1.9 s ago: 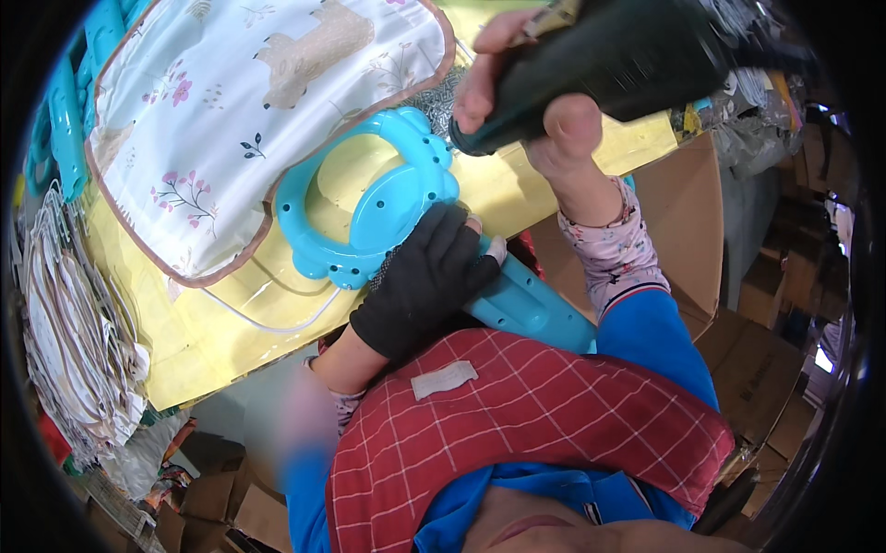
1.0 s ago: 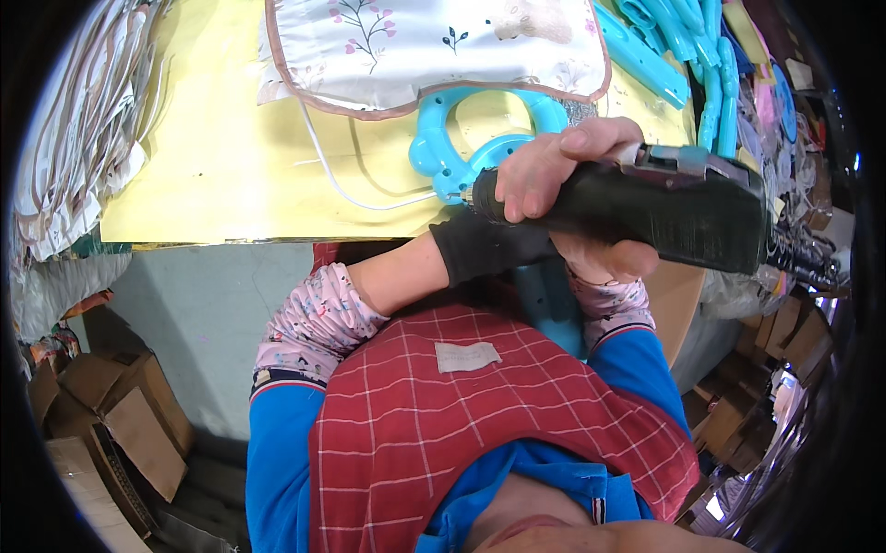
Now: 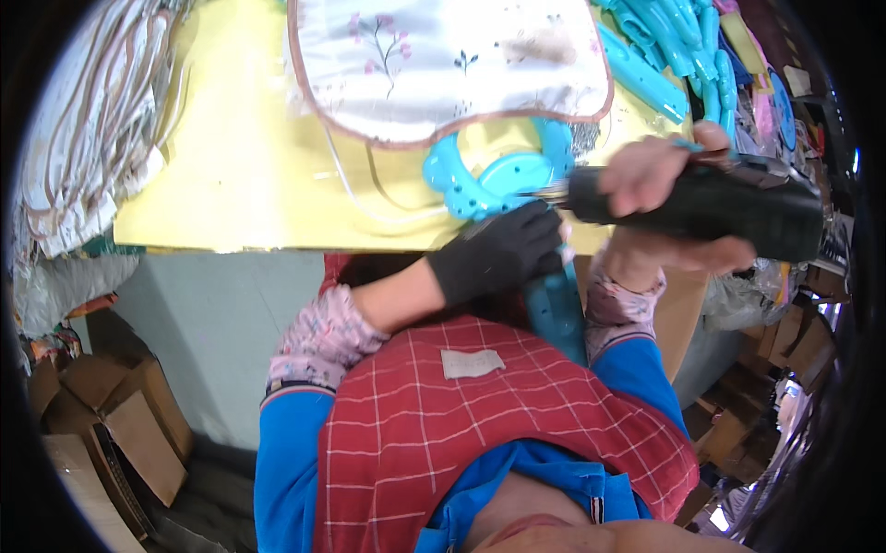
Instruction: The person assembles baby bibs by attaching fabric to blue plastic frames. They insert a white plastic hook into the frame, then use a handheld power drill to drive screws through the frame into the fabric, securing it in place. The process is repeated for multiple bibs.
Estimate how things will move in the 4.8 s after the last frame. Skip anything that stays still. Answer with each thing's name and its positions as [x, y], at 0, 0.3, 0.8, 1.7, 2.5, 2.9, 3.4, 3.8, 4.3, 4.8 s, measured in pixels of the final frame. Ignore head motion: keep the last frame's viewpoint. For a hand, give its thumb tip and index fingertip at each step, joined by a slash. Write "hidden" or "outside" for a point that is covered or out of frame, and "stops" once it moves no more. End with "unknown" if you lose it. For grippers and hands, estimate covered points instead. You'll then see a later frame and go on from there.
black electric screwdriver: [692, 202] [721, 140] [714, 121] [698, 83] stops
blue plastic ring frame: [526, 210] [524, 217] [524, 169] hidden hidden hidden hidden hidden hidden hidden
printed fabric panel on white wire: [450, 58] [447, 22] outside [586, 280] hidden hidden hidden hidden hidden hidden
blue plastic ring frame: hidden hidden hidden outside [323, 154] [585, 83] [552, 158] [543, 151] [404, 168] [400, 182]
left hand: [547, 260]/[571, 245] [314, 117]/[290, 87] [428, 91]/outside [314, 16]/outside [172, 208]/[201, 195] [77, 135]/[68, 122] [412, 168]/[435, 128] [433, 189]/[448, 150] [286, 180]/[306, 150] [412, 66]/[371, 68]
right hand: [748, 280]/[685, 123] [716, 120]/[697, 116] [541, 337]/[532, 320] [576, 294]/[573, 292] [476, 40]/outside [593, 165]/[591, 143] [561, 152]/[541, 159] [553, 142]/[528, 146] [493, 117]/[497, 90] [485, 153]/[507, 136]

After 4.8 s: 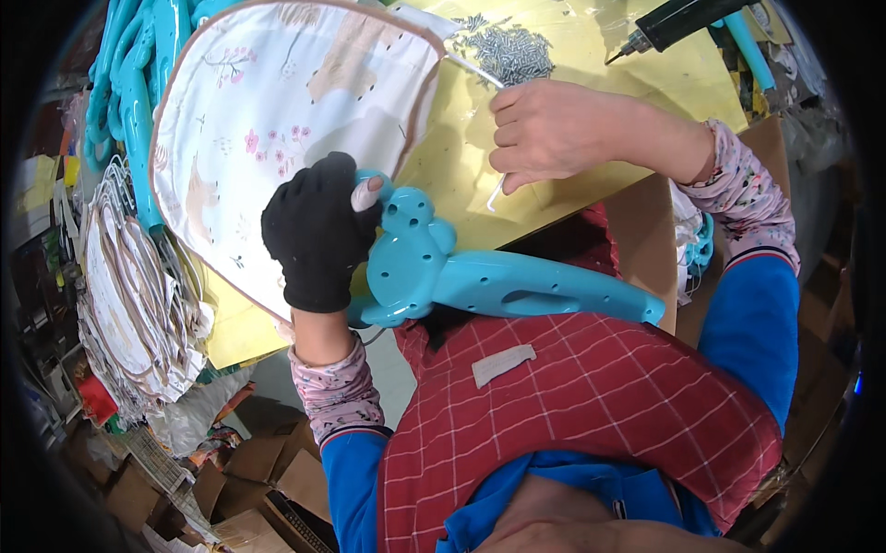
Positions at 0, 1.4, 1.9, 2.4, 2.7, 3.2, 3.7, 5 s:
black electric screwdriver: [687, 15] [687, 15] [687, 15] [687, 15] [687, 15] outside [701, 37] [423, 297]
blue plastic ring frame: [443, 278] [487, 220] [487, 220] [487, 220] [487, 220] [487, 220] [510, 223] [513, 205]
printed fabric panel on white wire: [284, 131] [311, 94] stops
left hand: [381, 170]/[351, 185] [451, 78]/[459, 47] [406, 87]/[413, 76] [370, 236]/[359, 226] [407, 274]/[398, 270] [455, 274]/[436, 242] [541, 245]/[568, 227] [554, 188]/[536, 131]
right hand: [510, 189]/[524, 154] [550, 100]/[557, 94] [515, 127]/[511, 117] [554, 87]/[538, 67] [621, 46]/[608, 24] outside [725, 61]/outside [485, 307]/[377, 166]

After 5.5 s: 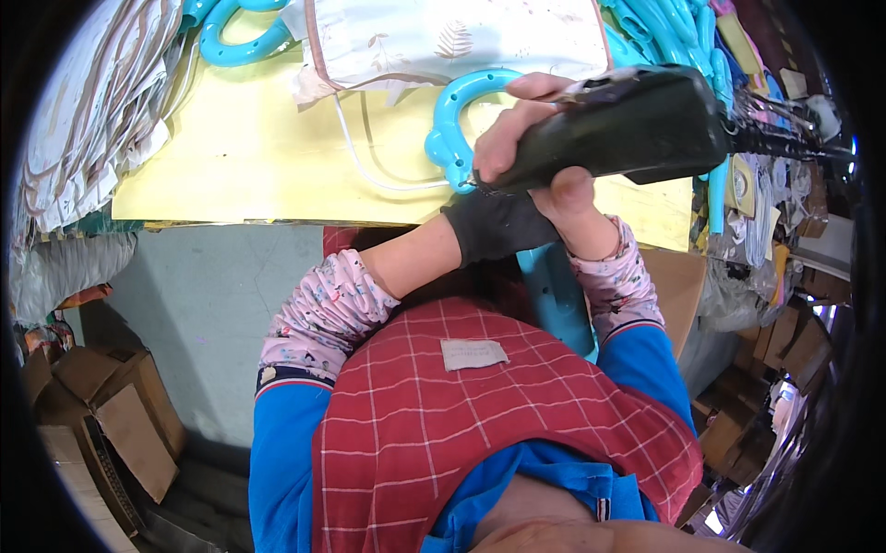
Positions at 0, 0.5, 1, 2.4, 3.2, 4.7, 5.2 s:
black electric screwdriver: [609, 131] [610, 107] [723, 125] [692, 129] stops
blue plastic ring frame: [526, 200] [527, 202] [531, 209] [588, 317] hidden hidden hidden
printed fabric panel on white wire: [450, 30] [450, 30] [450, 30] [608, 327] hidden hidden hidden
blue plastic ring frame: hidden hidden outside outside [415, 162] [575, 183] [460, 176]
printed fabric panel on white wire: hidden hidden hidden hidden hidden [369, 2] outside
left hand: [572, 214]/[578, 191] [559, 237]/[570, 230] [390, 183]/[370, 134] [310, 49]/[320, 0] [182, 155]/[230, 149] [445, 206]/[466, 174] [299, 208]/[321, 181]
right hand: [578, 194]/[506, 83] [559, 159]/[504, 128] [722, 108]/[697, 94] [579, 336]/[573, 335] [560, 118]/[563, 70] [569, 185]/[551, 184] [501, 193]/[509, 165]

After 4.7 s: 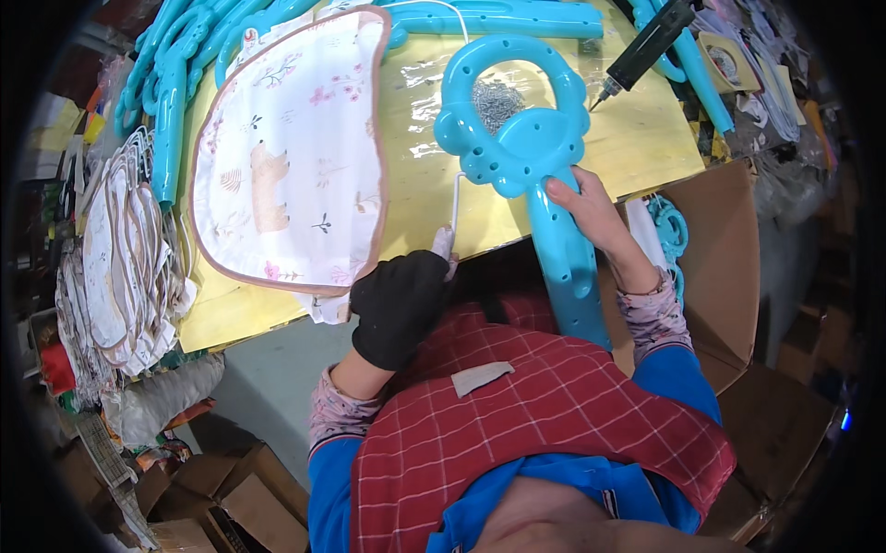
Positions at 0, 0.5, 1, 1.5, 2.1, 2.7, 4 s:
blue plastic ring frame: [550, 177] [451, 225] [439, 244] [438, 257] [446, 247] [460, 226] [460, 226]
printed fabric panel on white wire: [288, 159] [282, 126] [315, 112] [330, 92] [297, 96] [325, 113] [325, 113]
left hand: [445, 260]/[446, 229] [345, 306]/[348, 281] [418, 162]/[407, 135] [390, 175]/[383, 158] [442, 125]/[429, 124] [442, 105]/[437, 87] [388, 274]/[378, 265]
right hand: [545, 182]/[536, 184] [488, 224]/[486, 194] [485, 185]/[500, 161] [454, 186]/[486, 160] [472, 164]/[480, 154] [517, 117]/[521, 114] [550, 98]/[545, 82]

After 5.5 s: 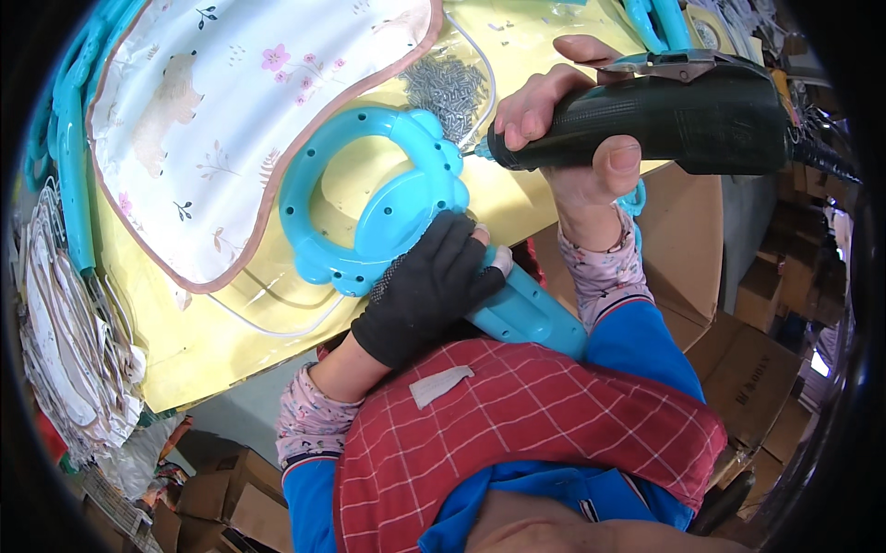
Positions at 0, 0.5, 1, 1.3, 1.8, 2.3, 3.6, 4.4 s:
black electric screwdriver: [644, 122] [617, 180] [308, 453] [238, 420] [668, 15] [731, 35] stops
printed fabric panel on white wire: [235, 118] [235, 118] [235, 118] [235, 118] [235, 118] [171, 78] hidden hidden
blue plastic ring frame: hidden hidden hidden hidden hidden hidden [166, 242] outside
left hand: [475, 277]/[502, 258] [476, 267]/[494, 253] [490, 244]/[485, 207] [485, 246]/[485, 226] [372, 298]/[329, 283] [152, 301]/[127, 262] [145, 429]/[119, 423] [94, 363]/[79, 354]
right hand: [644, 166]/[545, 26] [550, 194]/[457, 35] [373, 374]/[284, 250] [327, 374]/[255, 263] outside [573, 306]/[565, 279] [540, 204]/[559, 176] outside

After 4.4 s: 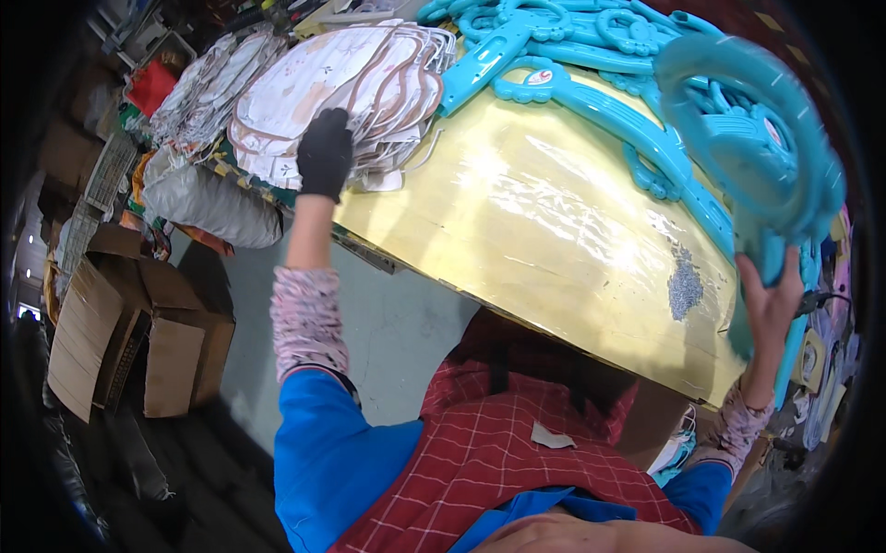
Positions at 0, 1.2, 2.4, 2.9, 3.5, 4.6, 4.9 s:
blue plastic ring frame: [761, 228] [674, 347] [623, 360] [601, 351] [629, 336] stops
printed fabric panel on white wire: [318, 94] [584, 199] [636, 201] [623, 190] [607, 174] stops
left hand: [351, 133]/[352, 113] [604, 340]/[625, 322] [653, 284]/[628, 273] [647, 267]/[628, 263] [662, 245]/[669, 247] [605, 262]/[620, 257] [612, 323]/[630, 303]
right hand: [749, 259]/[772, 225] [672, 345]/[666, 340] [653, 323]/[671, 322] [639, 314]/[650, 317] [693, 278]/[696, 275] [682, 308]/[684, 298] [698, 282]/[700, 276]

